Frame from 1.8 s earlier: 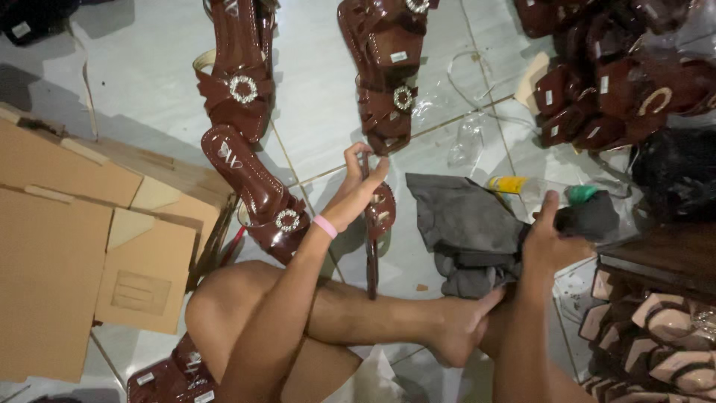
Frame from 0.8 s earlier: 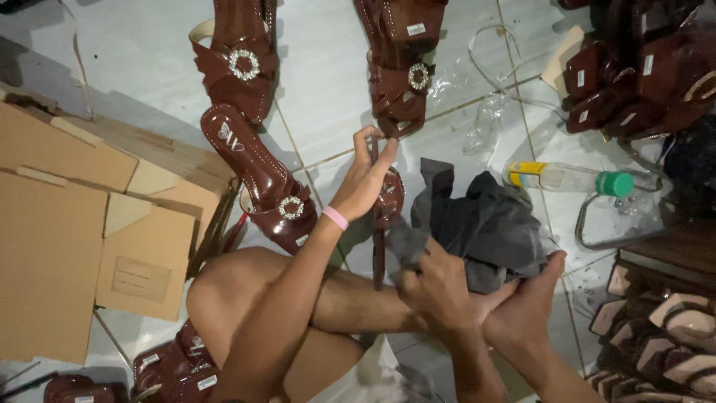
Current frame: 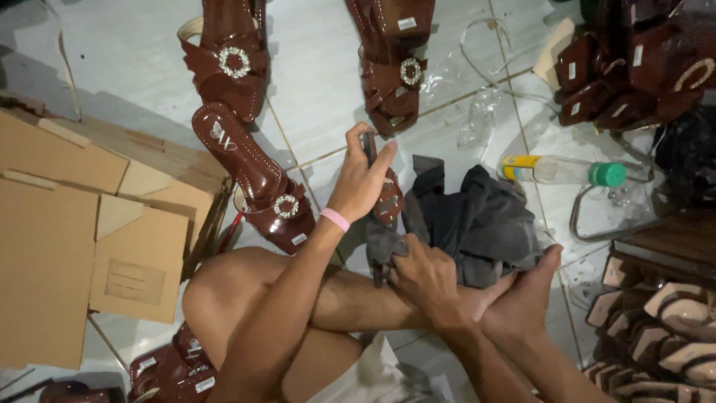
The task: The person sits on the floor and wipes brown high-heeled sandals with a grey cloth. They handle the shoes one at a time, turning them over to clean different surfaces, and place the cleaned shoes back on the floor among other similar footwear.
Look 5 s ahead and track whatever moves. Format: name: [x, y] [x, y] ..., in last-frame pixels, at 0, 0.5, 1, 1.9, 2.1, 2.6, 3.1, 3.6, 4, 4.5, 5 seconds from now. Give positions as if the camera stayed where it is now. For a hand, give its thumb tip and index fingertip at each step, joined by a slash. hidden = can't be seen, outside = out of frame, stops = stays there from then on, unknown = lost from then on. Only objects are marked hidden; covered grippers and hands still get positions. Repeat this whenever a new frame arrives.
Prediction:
brown sandal with rhinestone buckle: [379, 206] [379, 209] [381, 203] [379, 210] [381, 209] [381, 208] [382, 212] [383, 211] [382, 216] stops
left hand: [390, 146]/[368, 131] [378, 140]/[368, 134] [381, 141]/[370, 135] [381, 136]/[393, 131] [370, 136]/[387, 134] [363, 135]/[388, 136] [357, 128]/[382, 145] [354, 128]/[379, 145] [358, 128]/[386, 149] [358, 128]/[383, 152] [363, 130]/[388, 155]
right hand: [397, 266]/[405, 262] [406, 266]/[411, 261] [380, 245]/[391, 239] [381, 215]/[394, 210] [384, 212]/[400, 212] [376, 219]/[399, 214] [409, 235]/[418, 231] [407, 239]/[414, 234] [394, 256]/[404, 252] [563, 250]/[493, 227] [422, 250]/[419, 227]

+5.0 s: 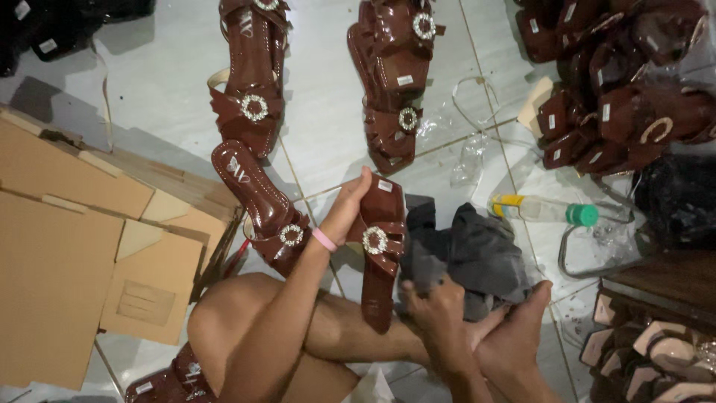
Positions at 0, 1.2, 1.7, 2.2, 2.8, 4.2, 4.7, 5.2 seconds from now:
brown sandal with rhinestone buckle: [262, 207] [262, 207] [262, 207] [262, 207] [262, 207] [277, 222] [391, 326] [391, 283]
grey cloth: [465, 255] [468, 256] [469, 252] [470, 254] [465, 256] [473, 275] [476, 277] [480, 284]
left hand: [364, 168]/[386, 191] [362, 164]/[383, 183] [361, 164]/[369, 187] [358, 164]/[360, 191] [356, 163]/[361, 186] [309, 262]/[297, 231] [395, 348]/[406, 332] [404, 294]/[425, 228]
right hand: [417, 279]/[414, 259] [435, 279]/[439, 268] [392, 253]/[405, 250] [408, 253]/[416, 256] [399, 257]/[408, 260] [409, 271]/[414, 268] [415, 271]/[416, 277] [426, 272]/[423, 262]

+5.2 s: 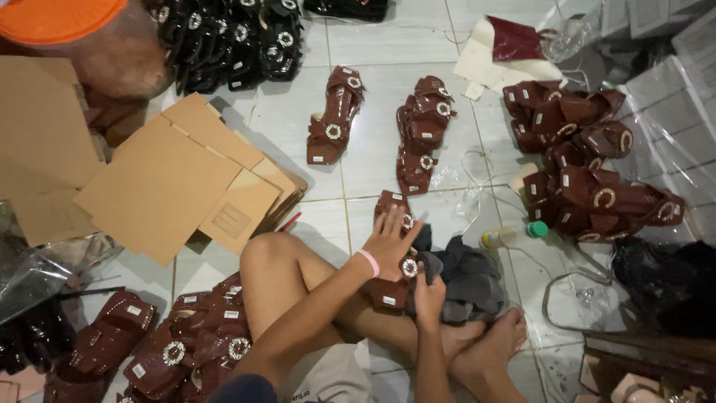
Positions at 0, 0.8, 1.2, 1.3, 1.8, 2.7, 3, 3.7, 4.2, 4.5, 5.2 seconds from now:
brown sandal with rhinestone buckle: [390, 233] [357, 253] [221, 348] [221, 345] hidden hidden hidden hidden hidden hidden hidden
brown sandal with rhinestone buckle: [392, 266] [366, 295] [226, 387] [225, 384] hidden hidden hidden hidden hidden hidden hidden
brown sandal with rhinestone buckle: [332, 124] [332, 124] [332, 124] [332, 124] [332, 124] [334, 123] [333, 121] [337, 130] [341, 129] [370, 177] [403, 226]
brown sandal with rhinestone buckle: [343, 98] [343, 98] [343, 98] [343, 98] [343, 98] [341, 91] [341, 90] [332, 91] [319, 94] [331, 145] [336, 161]
left hand: [400, 269]/[422, 213] [357, 307]/[380, 245] [245, 397]/[263, 357] [248, 400]/[261, 354] [341, 149]/[328, 129] [340, 151]/[333, 134] [340, 150]/[344, 140] [357, 183]/[352, 153] [346, 149]/[333, 116] [382, 199]/[375, 179] [380, 238]/[378, 204]
right hand: [419, 254]/[419, 256] [421, 256]/[418, 260] [418, 258]/[416, 264] [418, 259]/[417, 262] [419, 257]/[419, 259] [418, 264]/[422, 269] [418, 264]/[422, 269] [418, 263]/[423, 268] [419, 262]/[422, 270] [418, 262]/[421, 266] [528, 293]/[535, 304]

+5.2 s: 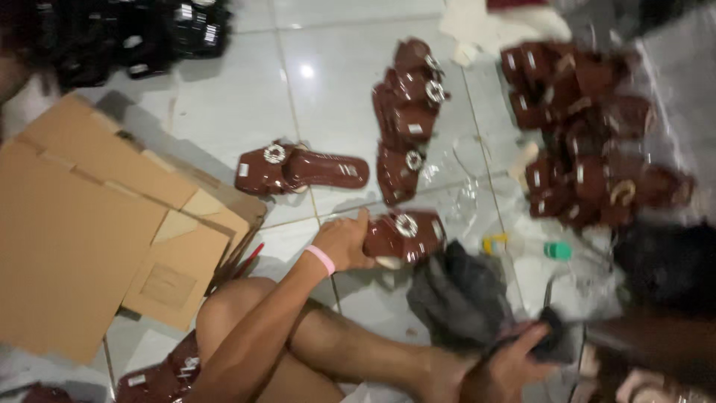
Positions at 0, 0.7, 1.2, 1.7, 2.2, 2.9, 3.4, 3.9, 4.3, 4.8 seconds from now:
brown sandal with rhinestone buckle: [392, 237] [401, 233] [417, 210] [404, 222] [405, 225] [404, 200] [403, 197] [407, 201] [392, 211] [396, 208]
grey cloth: [468, 300] [480, 290] [477, 294] [478, 300] [476, 295] [462, 282] [458, 280] [459, 278] [463, 281] [470, 276]
clear plastic bottle with green cap and yellow label: [527, 246] [531, 248] [583, 297] [566, 271] [534, 251] [527, 241] stops
left hand: [369, 265]/[361, 219] [399, 233]/[396, 211] [388, 219]/[404, 211] [368, 230]/[393, 224] [378, 249]/[396, 241] [385, 259]/[402, 188] [388, 257]/[395, 185] [381, 252]/[398, 192] [383, 248]/[392, 221] [382, 234]/[392, 220]
right hand: [544, 318]/[548, 322] [536, 246]/[558, 263] [572, 295]/[592, 292] [585, 275]/[603, 297] [546, 266]/[547, 279] [525, 313]/[468, 290] [389, 294]/[389, 283] [394, 272]/[402, 259] [433, 256]/[429, 255] [427, 268]/[431, 254]

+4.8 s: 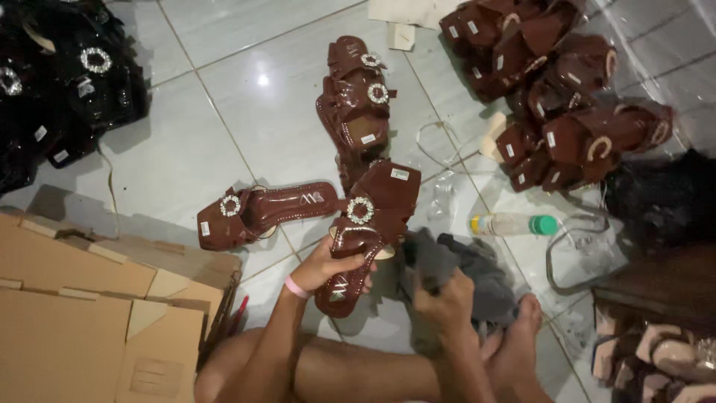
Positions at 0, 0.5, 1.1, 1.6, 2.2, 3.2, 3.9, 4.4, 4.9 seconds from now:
brown sandal with rhinestone buckle: [367, 233] [342, 220] [340, 219] [336, 202] [331, 195] [335, 191] [334, 193] [332, 194] [332, 200]
grey cloth: [461, 280] [448, 256] [454, 267] [443, 266] [439, 269] [428, 257] [429, 263] [421, 260] [421, 258]
left hand: [360, 262]/[368, 242] [327, 229]/[340, 217] [289, 213]/[337, 230] [287, 210]/[335, 214] [276, 202]/[328, 206] [286, 195]/[338, 206] [284, 197]/[333, 204] [283, 197]/[337, 205] [285, 202]/[323, 216]
right hand: [416, 281]/[417, 266] [409, 237]/[411, 237] [380, 247]/[382, 242] [359, 257]/[364, 252] [347, 270]/[352, 262] [345, 276]/[357, 278] [350, 297]/[363, 282] [349, 283]/[357, 273] [346, 268]/[356, 273]

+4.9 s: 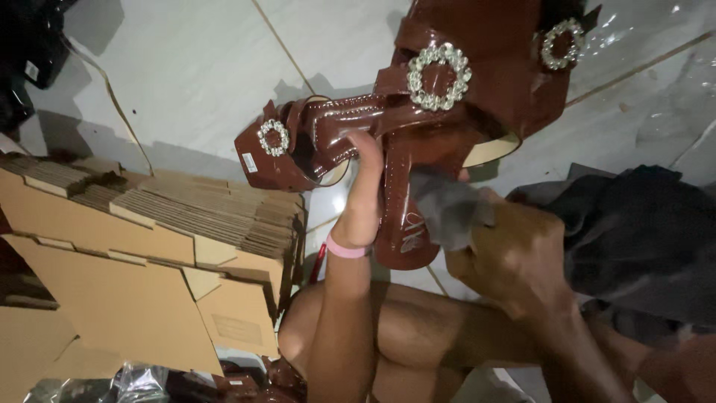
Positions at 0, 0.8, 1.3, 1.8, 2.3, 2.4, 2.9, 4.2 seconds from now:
brown sandal with rhinestone buckle: [442, 114] [464, 117] [466, 117] [460, 123] [469, 127] [466, 129] [450, 111] [476, 122]
grey cloth: [615, 246] [658, 267] [663, 271] [662, 263] [659, 275] [659, 279] [628, 289] [668, 288]
left hand: [357, 131]/[423, 134] [377, 131]/[459, 119] [386, 126]/[458, 126] [367, 130]/[467, 141] [382, 136]/[459, 125] [386, 131]/[464, 121] [364, 124]/[465, 125] [385, 133]/[458, 129]
right hand: [460, 234]/[475, 242] [467, 230]/[481, 227] [477, 224]/[475, 223] [513, 231]/[523, 228] [478, 240]/[489, 229] [489, 231]/[489, 214] [459, 293]/[468, 274] [476, 206]/[493, 195]

